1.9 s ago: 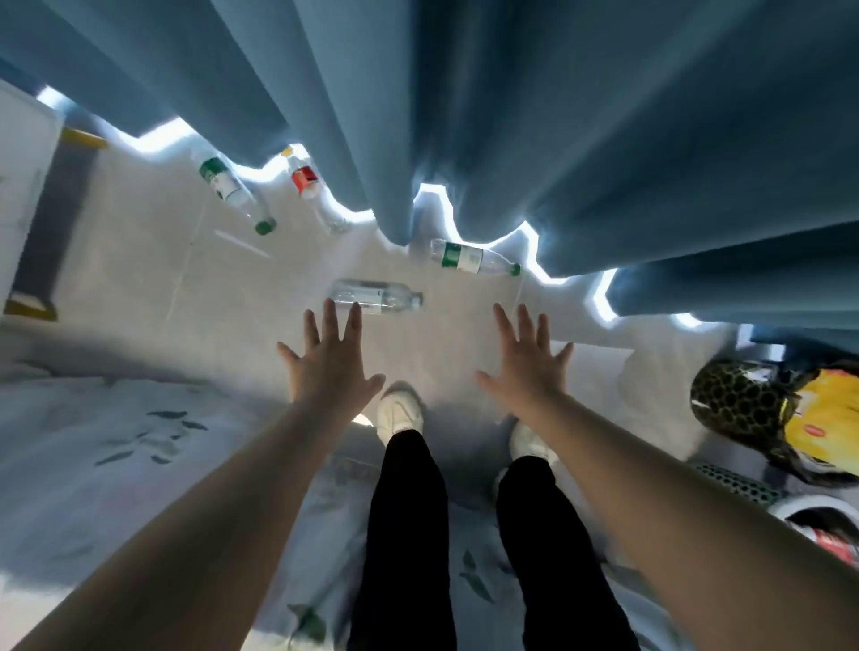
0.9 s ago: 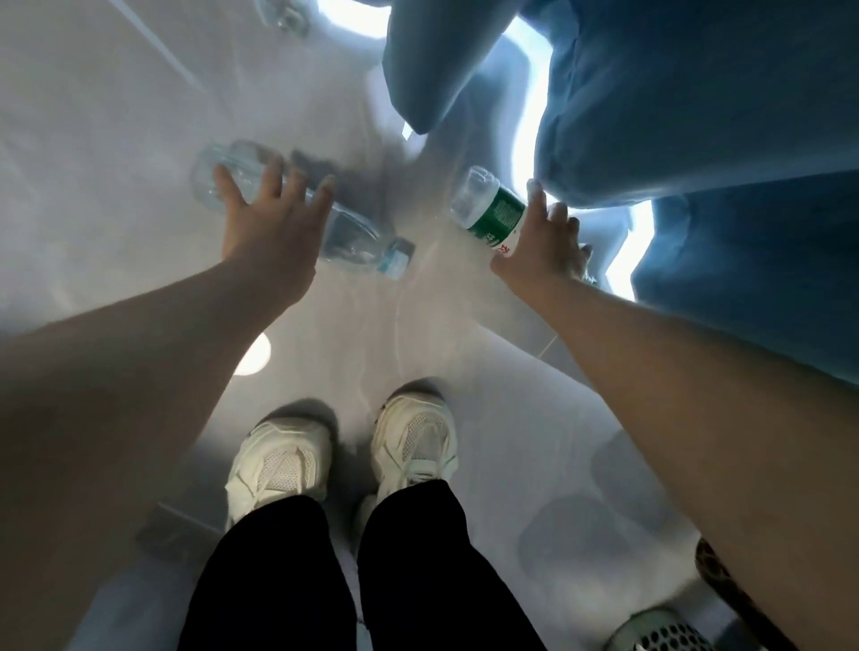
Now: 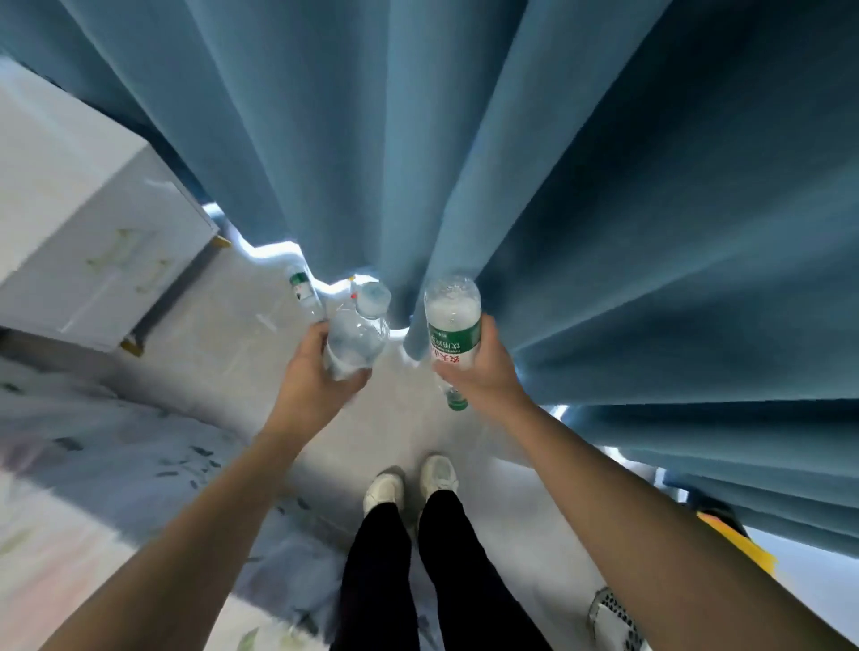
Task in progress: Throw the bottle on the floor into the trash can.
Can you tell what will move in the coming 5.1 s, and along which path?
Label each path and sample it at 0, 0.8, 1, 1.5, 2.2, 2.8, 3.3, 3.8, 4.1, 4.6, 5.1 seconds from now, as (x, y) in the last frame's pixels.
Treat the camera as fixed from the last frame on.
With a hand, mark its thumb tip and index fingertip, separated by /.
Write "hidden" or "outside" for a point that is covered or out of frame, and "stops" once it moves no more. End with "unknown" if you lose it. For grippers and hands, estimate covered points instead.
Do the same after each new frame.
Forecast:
clear bottle with pale blue cap: (357, 336) (577, 374) (662, 369) outside outside outside outside outside outside outside outside
green-capped bottle with green and white label: (454, 338) (758, 395) (837, 420) outside outside outside outside outside outside outside outside
left hand: (372, 374)/(348, 331) (593, 421)/(557, 327) (672, 429)/(646, 318) outside outside outside outside outside outside outside outside
right hand: (438, 365)/(459, 326) (681, 427)/(804, 368) (757, 451)/outside outside outside outside outside outside outside outside outside

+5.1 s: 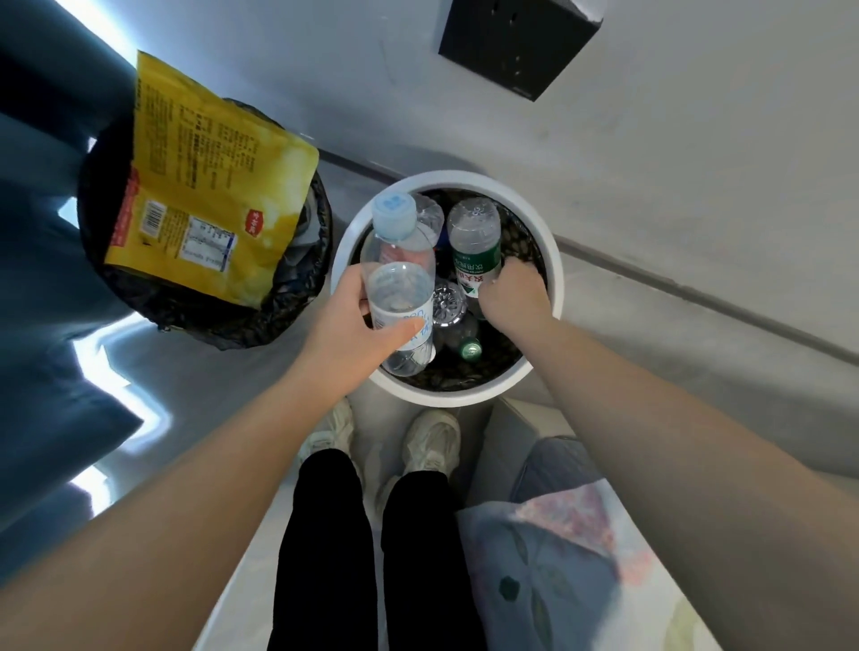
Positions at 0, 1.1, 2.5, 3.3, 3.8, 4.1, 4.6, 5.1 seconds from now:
clear bottle with pale blue cap: (400, 286) (474, 262) (487, 223) stops
green-capped bottle with green and white label: (476, 255) (443, 250) stops
red-capped bottle with red and white label: (421, 226) (390, 278) (378, 292) stops
left hand: (420, 325)/(397, 277) (377, 270)/(381, 219) unknown
right hand: (491, 278)/(499, 274) (456, 283)/(489, 225) unknown

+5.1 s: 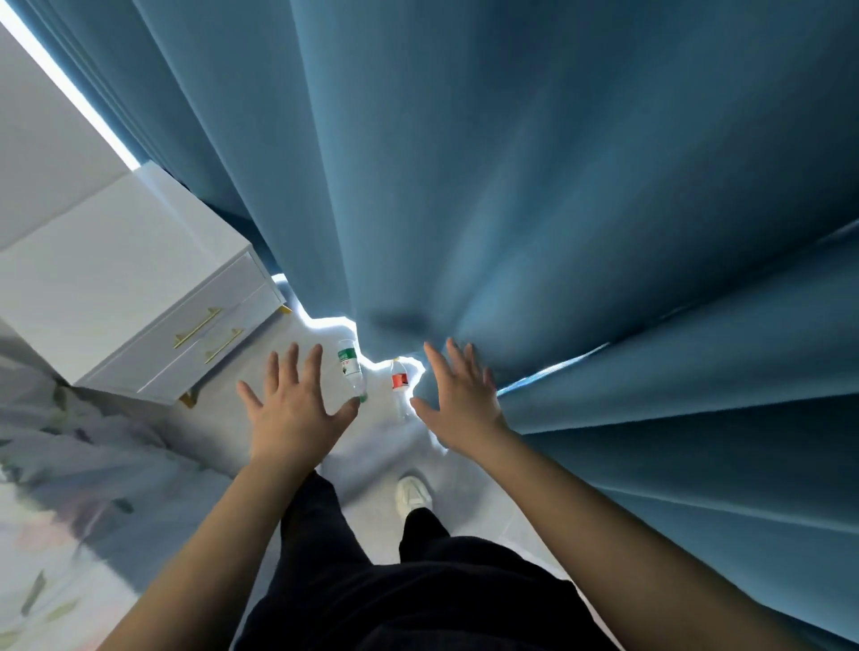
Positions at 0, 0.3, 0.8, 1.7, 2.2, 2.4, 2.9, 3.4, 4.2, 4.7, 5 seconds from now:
green-capped bottle with green and white label: (352, 372) (352, 372) (352, 372) (329, 393) (314, 393) (300, 351) (249, 230) (414, 309) outside outside outside
yellow-capped bottle with red label: (400, 388) (400, 388) (400, 388) (379, 401) (363, 392) (347, 360) (330, 270) (511, 436) outside outside outside
left hand: (356, 390)/(312, 339) (323, 354)/(310, 300) (328, 390)/(329, 357) (326, 395)/(330, 386) (313, 406)/(307, 388) (300, 372)/(291, 349) (256, 275)/(238, 225) (387, 363)/(409, 300) outside outside outside
right hand: (415, 394)/(431, 342) (387, 351)/(410, 312) (376, 387)/(389, 356) (375, 408)/(376, 384) (352, 396)/(370, 372) (334, 368)/(354, 343) (289, 282)/(342, 249) (454, 429)/(541, 436) outside outside outside

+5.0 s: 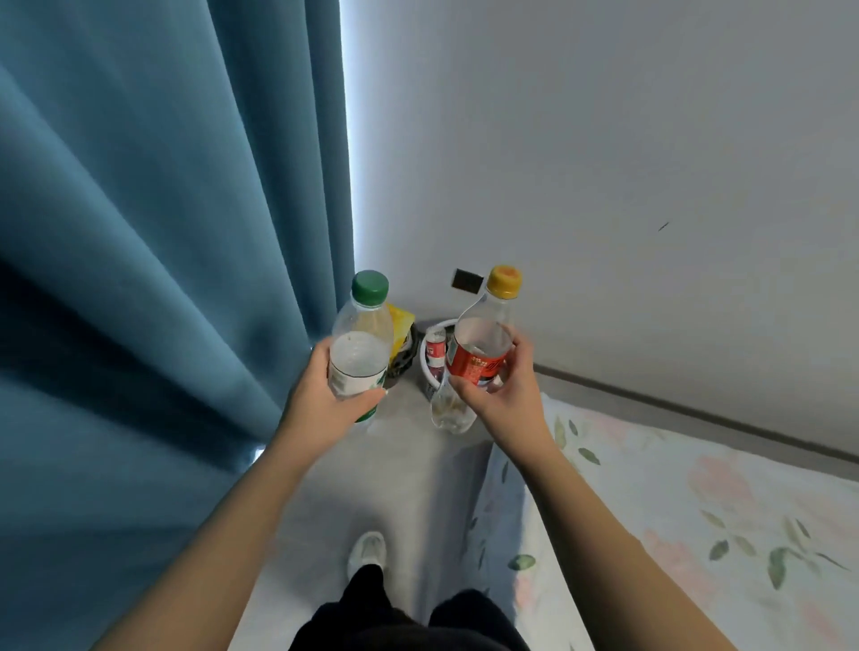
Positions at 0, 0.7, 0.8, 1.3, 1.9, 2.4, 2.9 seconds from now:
green-capped bottle with green and white label: (360, 352) (478, 288) (476, 293) (457, 352) stops
yellow-capped bottle with red label: (478, 352) (533, 284) (521, 291) (495, 344) (464, 343) stops
left hand: (383, 392)/(355, 345) (498, 308)/(473, 285) (492, 310)/(471, 290) (468, 366)/(451, 356) (462, 359)/(444, 359) (467, 358)/(449, 363) (439, 368)/(431, 359)
right hand: (450, 379)/(490, 327) (518, 298)/(537, 272) (510, 302)/(527, 280) (485, 355)/(499, 341) (463, 357)/(472, 342) (465, 360)/(473, 352) (483, 365)/(489, 352)

